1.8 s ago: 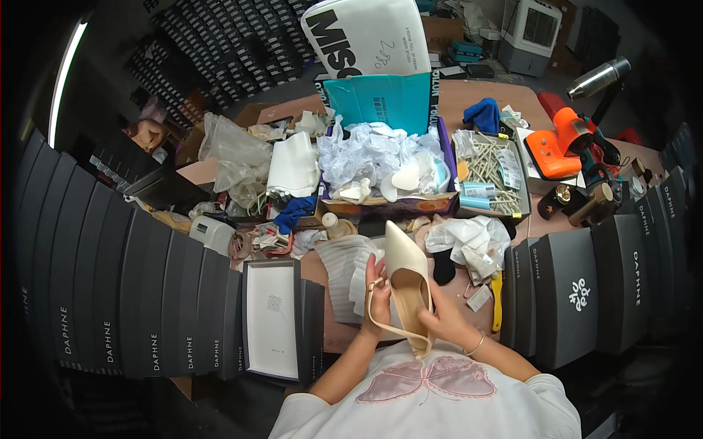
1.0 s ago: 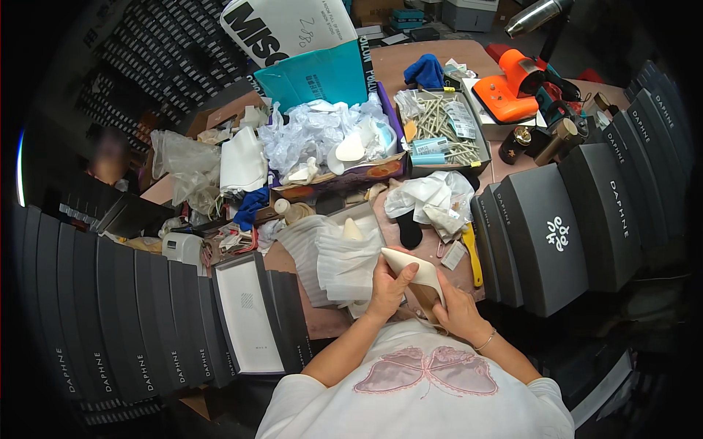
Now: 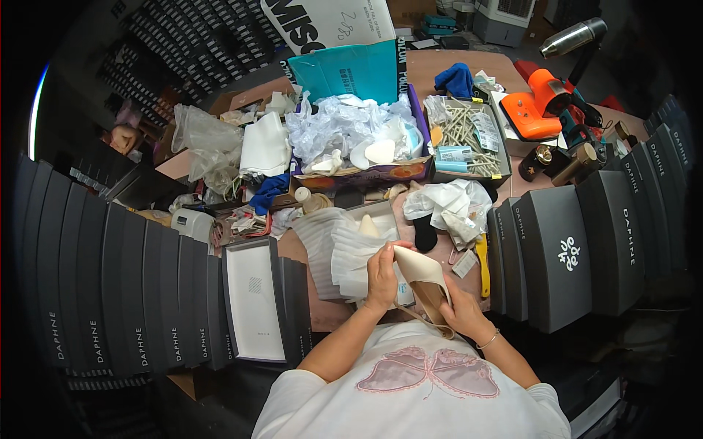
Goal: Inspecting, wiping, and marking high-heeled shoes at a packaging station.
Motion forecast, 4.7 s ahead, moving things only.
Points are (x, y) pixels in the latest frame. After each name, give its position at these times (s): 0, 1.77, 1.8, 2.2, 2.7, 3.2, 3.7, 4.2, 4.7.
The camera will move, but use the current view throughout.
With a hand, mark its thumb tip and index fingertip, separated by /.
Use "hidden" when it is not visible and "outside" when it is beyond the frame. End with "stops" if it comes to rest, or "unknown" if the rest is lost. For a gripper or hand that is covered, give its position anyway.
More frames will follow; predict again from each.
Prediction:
cream high-heeled slingback shoe: (424, 283) (348, 309) (349, 309) (331, 288) (330, 288) (347, 274) (357, 278) (358, 273) (361, 278)
left hand: (386, 242)/(409, 244) (334, 245)/(360, 252) (336, 245)/(361, 252) (306, 231)/(335, 233) (305, 226)/(313, 219) (305, 232)/(352, 220) (321, 236)/(365, 225) (326, 230)/(365, 221) (329, 231)/(358, 229)
right hand: (444, 301)/(443, 272) (372, 291)/(361, 268) (373, 291)/(363, 269) (387, 269)/(375, 251) (357, 332)/(343, 322) (358, 324)/(350, 305) (365, 327)/(359, 308) (365, 313)/(356, 301) (375, 292)/(364, 291)

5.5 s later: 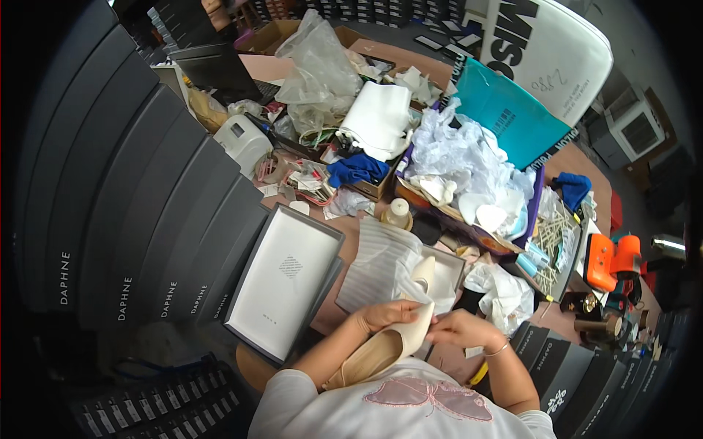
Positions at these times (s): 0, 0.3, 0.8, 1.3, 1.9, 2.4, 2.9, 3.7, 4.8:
cream high-heeled slingback shoe: (384, 347) (403, 334) stops
heap of crumpled white tissue paper: (470, 165) (470, 165) (470, 165) (470, 165) (470, 165) (470, 165) (470, 165) (476, 163) (485, 165)
left hand: (418, 313)/(437, 310) (415, 288)/(427, 290) (426, 300)/(423, 287) (409, 295)/(404, 281) (403, 290)/(396, 278) (412, 282)/(412, 279) (416, 293)/(416, 285) (423, 298)/(422, 288) (426, 296)/(427, 286)
right hand: (430, 340)/(429, 336) (412, 255)/(412, 249) (420, 287)/(418, 279) (455, 290)/(453, 282) (537, 264)/(545, 256) (524, 266)/(528, 264) (514, 238)/(516, 228) (469, 185)/(466, 180) (422, 181)/(419, 179)

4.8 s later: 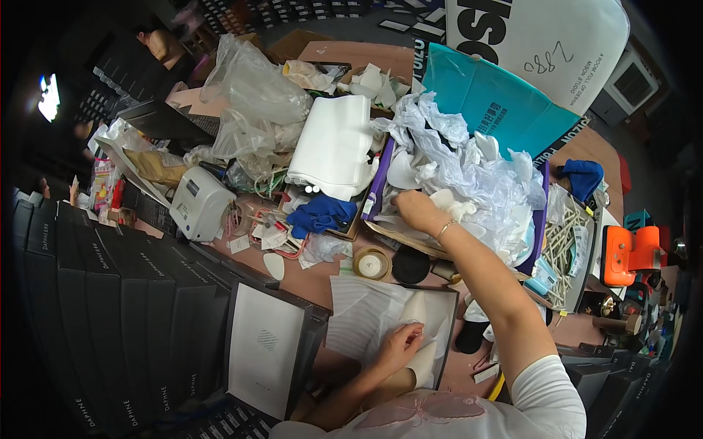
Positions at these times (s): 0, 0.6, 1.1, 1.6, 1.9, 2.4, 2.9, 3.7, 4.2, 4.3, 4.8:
folded strip of white labels: hidden hidden hidden hidden hidden (422, 167) (411, 165) (466, 152) (428, 330) (430, 341) (423, 332)
heap of crumpled white tissue paper: (472, 176) (472, 176) (472, 176) (485, 170) (492, 164) (495, 156) (485, 178) stops
left hand: (422, 337)/(422, 325) (423, 337)/(423, 325) (423, 337)/(423, 325) (424, 336)/(423, 325) (424, 336)/(423, 326) (425, 337)/(425, 325) (427, 338)/(428, 326) (422, 336)/(420, 321) (387, 330)/(431, 316) (399, 342)/(439, 329) (426, 349)/(426, 324)
right hand: (400, 208)/(396, 204) (401, 194)/(399, 189) (409, 203)/(408, 201) (432, 181)/(430, 170) (435, 161)/(439, 157) (446, 162)/(450, 162) (421, 183)/(427, 153) (526, 118)/(517, 111) (460, 368)/(455, 361) (448, 370)/(443, 364) (433, 323)/(436, 306)

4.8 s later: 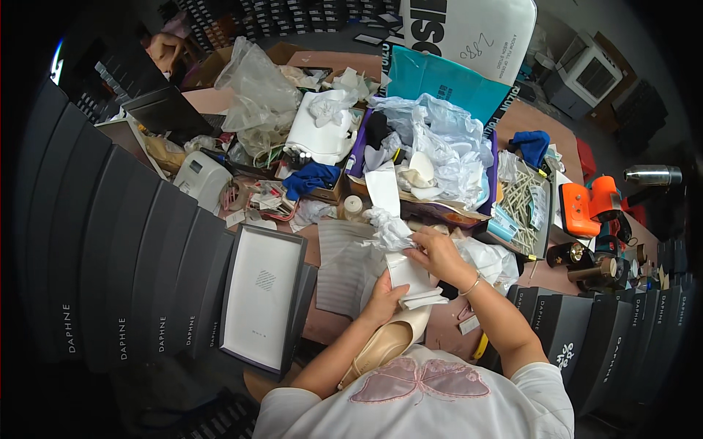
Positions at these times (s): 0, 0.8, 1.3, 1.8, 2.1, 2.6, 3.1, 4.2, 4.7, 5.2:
folded strip of white labels: (404, 268) (403, 277) (398, 276) (406, 281) (411, 263) (413, 266) (430, 279) (388, 265) (453, 314) (481, 306)
crumpled white tissue wad: (390, 229) (391, 253) (443, 279) hidden hidden hidden hidden hidden hidden hidden
left hand: (409, 285)/(406, 264) (377, 262)/(397, 255) (389, 265)/(398, 264) (405, 278)/(408, 267) (396, 264)/(407, 262) (401, 266)/(409, 266) (423, 287)/(430, 287) (395, 294)/(396, 282) (435, 313)/(443, 305) (437, 301)/(442, 289)
right hand: (411, 251)/(412, 237) (402, 279)/(401, 264) (436, 288)/(427, 280) (394, 274)/(394, 247) (416, 286)/(410, 278) (480, 319)/(472, 304) (439, 253)/(437, 234) (405, 187)/(399, 180) (501, 259)/(498, 248) (539, 325)/(533, 299)

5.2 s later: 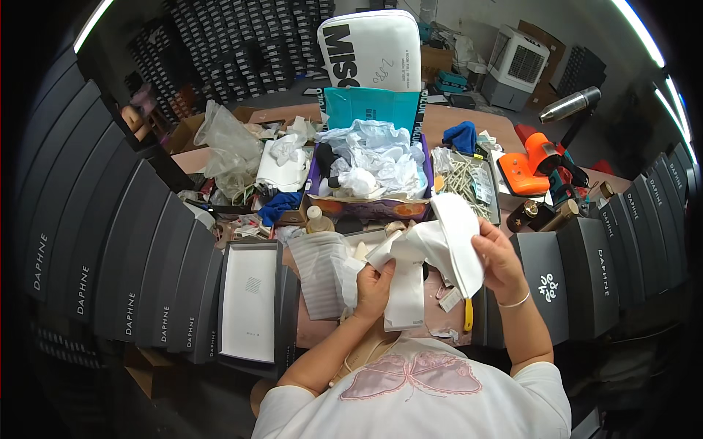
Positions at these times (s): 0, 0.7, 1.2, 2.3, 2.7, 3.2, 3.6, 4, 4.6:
folded strip of white labels: (428, 250) (416, 277) (426, 258) (460, 273) (425, 217) (405, 163) (415, 220) (410, 254) (421, 243)
left hand: (393, 262)/(397, 254) (406, 275)/(410, 265) (363, 258)/(372, 257) (333, 256)/(344, 247) (397, 277)/(418, 270) (418, 275)/(420, 273) (418, 277)/(423, 268) (402, 260)/(408, 257) (399, 267)/(392, 239)
right hand: (474, 235)/(462, 221) (431, 265)/(438, 243) (520, 221)/(516, 203) (600, 214)/(592, 198) (518, 82)/(499, 58) (473, 16)/(465, 11) (418, 184)/(416, 176) (418, 258)/(414, 241) (433, 232)/(426, 221)

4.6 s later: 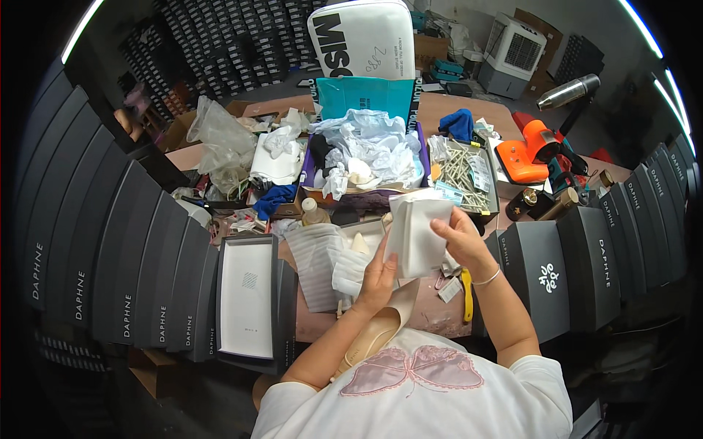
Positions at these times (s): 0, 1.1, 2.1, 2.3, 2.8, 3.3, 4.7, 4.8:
folded strip of white labels: (420, 234) (400, 255) (411, 263) (412, 267) (408, 262) (442, 255) (403, 269) (402, 272)
left hand: (397, 258)/(390, 230) (389, 251)/(407, 250) (399, 263)/(407, 254) (403, 268)/(412, 260) (386, 257)/(405, 253) (412, 285)/(418, 271) (380, 252)/(416, 247) (385, 255)/(421, 250)
right hand: (432, 222)/(424, 211) (410, 241)/(416, 220) (438, 265)/(445, 243) (431, 255)/(437, 239) (418, 290)/(415, 269) (477, 208)/(471, 199) (424, 303)/(420, 297) (425, 305)/(420, 298)

